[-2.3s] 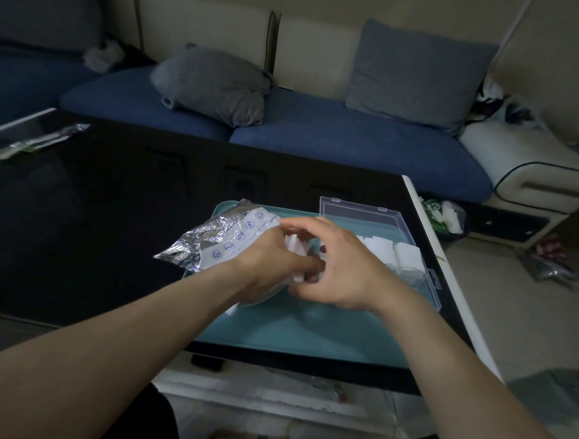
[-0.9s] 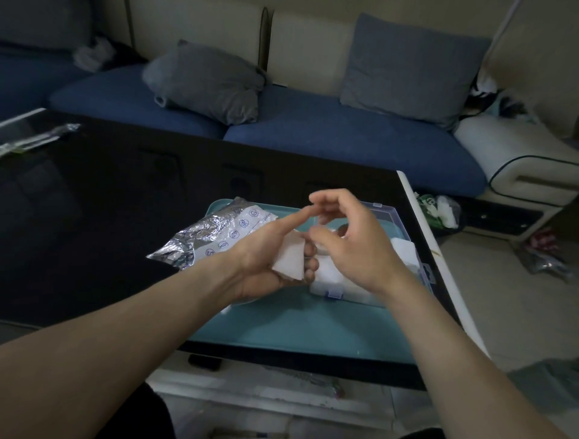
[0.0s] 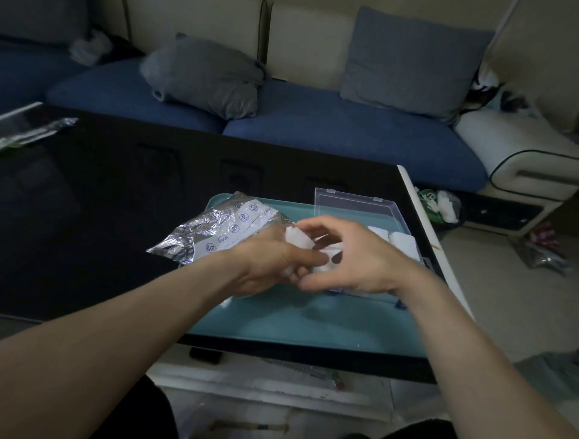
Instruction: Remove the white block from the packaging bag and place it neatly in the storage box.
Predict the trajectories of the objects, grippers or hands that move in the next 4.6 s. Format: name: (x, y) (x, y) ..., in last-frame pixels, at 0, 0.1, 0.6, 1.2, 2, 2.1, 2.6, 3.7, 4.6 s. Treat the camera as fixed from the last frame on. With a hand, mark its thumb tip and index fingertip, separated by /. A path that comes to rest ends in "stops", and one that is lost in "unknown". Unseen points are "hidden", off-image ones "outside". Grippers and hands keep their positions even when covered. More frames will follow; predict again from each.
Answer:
silver foil packaging bag: (220, 231) (220, 231) (220, 231) (220, 231) (249, 266) (250, 267) (226, 248) (221, 259) (242, 276)
stack of white square pads: (299, 241) (306, 250) (373, 233) (360, 269) (354, 272) stops
stack of white square pads: hidden hidden hidden hidden hidden hidden hidden (246, 253) (309, 211)
left hand: (330, 264)/(333, 247) (328, 280)/(332, 255) (325, 255)/(331, 239) (333, 277)/(333, 266) (290, 244)/(273, 217) (272, 245)/(258, 215) (228, 209)/(222, 224) (223, 215)/(216, 234) (307, 210)/(292, 170)
right hand: (297, 288)/(293, 234) (317, 277)/(302, 237) (374, 223)/(370, 211) (352, 263)/(364, 263) (353, 270)/(347, 256) (348, 241)/(344, 238) (251, 261)/(261, 241) (253, 256)/(251, 257) (316, 217)/(304, 206)

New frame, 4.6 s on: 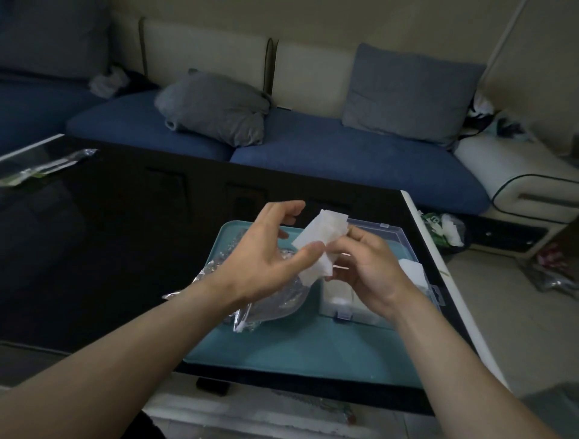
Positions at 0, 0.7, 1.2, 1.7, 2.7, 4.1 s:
stack of white square pads: (320, 241) (302, 253) (304, 259) (305, 250) (308, 268) (332, 235)
left hand: (321, 241)/(304, 202) (294, 243)/(309, 251) (304, 253)/(309, 258) (304, 246)/(312, 252) (302, 242)/(303, 265) (309, 290)/(323, 271)
right hand: (327, 246)/(316, 236) (316, 235)/(321, 228) (316, 238)/(315, 242) (308, 252)/(321, 245) (315, 258)/(327, 247) (343, 232)/(343, 226)

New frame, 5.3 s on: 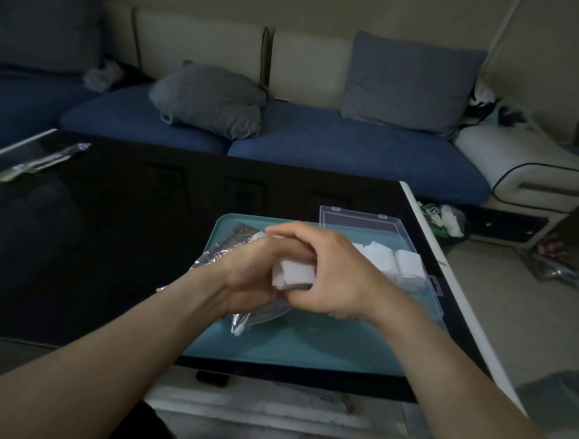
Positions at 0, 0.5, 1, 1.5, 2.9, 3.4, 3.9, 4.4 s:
silver foil packaging bag: (228, 248) (228, 248) (228, 248) (228, 248) (228, 248) (266, 293) (241, 281) (230, 290)
stack of white square pads: (295, 272) (277, 258) (279, 261) (281, 268) (365, 287) (363, 289) (361, 292) (358, 296)
single thin white pad: hidden hidden hidden hidden (314, 245) (314, 245) (304, 231) hidden
left hand: (315, 260)/(329, 259) (314, 245)/(319, 235) (315, 254)/(321, 250) (315, 265)/(324, 254) (342, 298)/(342, 289) (284, 280)/(277, 239) (246, 254)/(240, 262) (248, 245)/(241, 262)
right hand: (284, 293)/(266, 228) (276, 282)/(275, 211) (274, 289)/(270, 212) (277, 287)/(262, 218) (359, 279)/(371, 284) (324, 257)/(308, 228) (317, 226)/(309, 225) (267, 287)/(267, 259)

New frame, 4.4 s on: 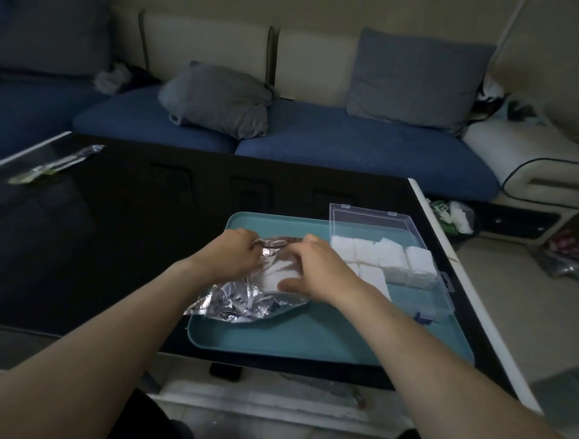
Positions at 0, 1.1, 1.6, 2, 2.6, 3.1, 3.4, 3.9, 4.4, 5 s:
silver foil packaging bag: (246, 285) (251, 285) (256, 285) (270, 302) stops
stack of white square pads: hidden (272, 282) (308, 244) (323, 235) (329, 239) (340, 231) (327, 248) (311, 218) (298, 225) (299, 237)
left hand: (261, 242)/(254, 258) (265, 239)/(258, 252) (272, 239)/(263, 248) (319, 235)/(313, 220) (306, 237)/(313, 251) (305, 257)/(311, 257) (309, 259)/(317, 259) (323, 218)/(332, 233) (303, 219)/(318, 224) (314, 224)/(337, 233)
right hand: (280, 283)/(280, 255) (273, 289)/(277, 285) (312, 243)/(311, 240) (325, 236)/(323, 231) (322, 241)/(331, 230) (338, 223)/(336, 236) (324, 249)/(326, 237) (322, 208)/(312, 235) (321, 223)/(327, 205) (322, 228)/(313, 220)

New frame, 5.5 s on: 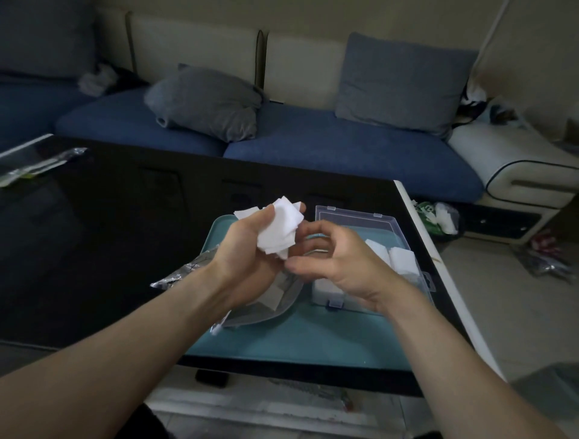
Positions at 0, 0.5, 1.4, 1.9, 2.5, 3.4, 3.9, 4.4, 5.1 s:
stack of white square pads: (279, 226) (283, 222) (276, 234) (297, 246) (307, 240) (297, 269) (293, 265) (286, 254) (285, 254)
left hand: (273, 211)/(301, 213) (262, 214)/(285, 216) (285, 235)/(295, 235) (299, 224)/(320, 244) (290, 217)/(320, 242) (322, 256)/(338, 281) (314, 268)/(338, 259) (321, 251)/(326, 239) (321, 251)/(327, 246)
right hand: (286, 262)/(293, 239) (313, 242)/(315, 229) (339, 223)/(332, 223) (302, 238)/(318, 230) (324, 238)/(323, 237) (305, 252)/(302, 243) (288, 310)/(276, 216) (283, 294)/(285, 223) (281, 284)/(277, 204)

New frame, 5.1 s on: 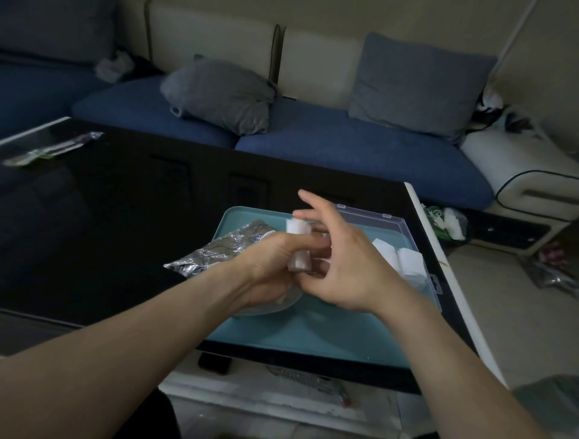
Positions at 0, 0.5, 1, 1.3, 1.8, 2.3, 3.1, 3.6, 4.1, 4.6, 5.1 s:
silver foil packaging bag: (226, 249) (226, 249) (226, 249) (226, 249) (226, 249) (226, 249) (226, 249) (266, 282) (235, 274) (224, 278) (230, 276)
stack of white square pads: (299, 245) (292, 243) (295, 238) (297, 251) (320, 257) (372, 272) (389, 293) stops
stack of white square pads: hidden hidden hidden hidden hidden hidden hidden hidden hidden (261, 261) (259, 272)
left hand: (334, 245)/(340, 240) (329, 257)/(327, 239) (329, 260)/(326, 239) (320, 264)/(330, 253) (336, 301)/(339, 288) (342, 295)/(353, 275) (350, 298)/(362, 274) (292, 263)/(276, 226) (242, 241)/(235, 254) (247, 242)/(242, 250) (239, 243)/(238, 251)
right hand: (292, 275)/(293, 196) (284, 284)/(285, 224) (281, 279)/(294, 224) (282, 287)/(278, 223) (325, 260)/(321, 248) (369, 265)/(372, 260) (385, 286)/(406, 282) (368, 237)/(373, 235) (258, 289)/(260, 248) (260, 276)/(260, 239) (267, 270)/(269, 279)

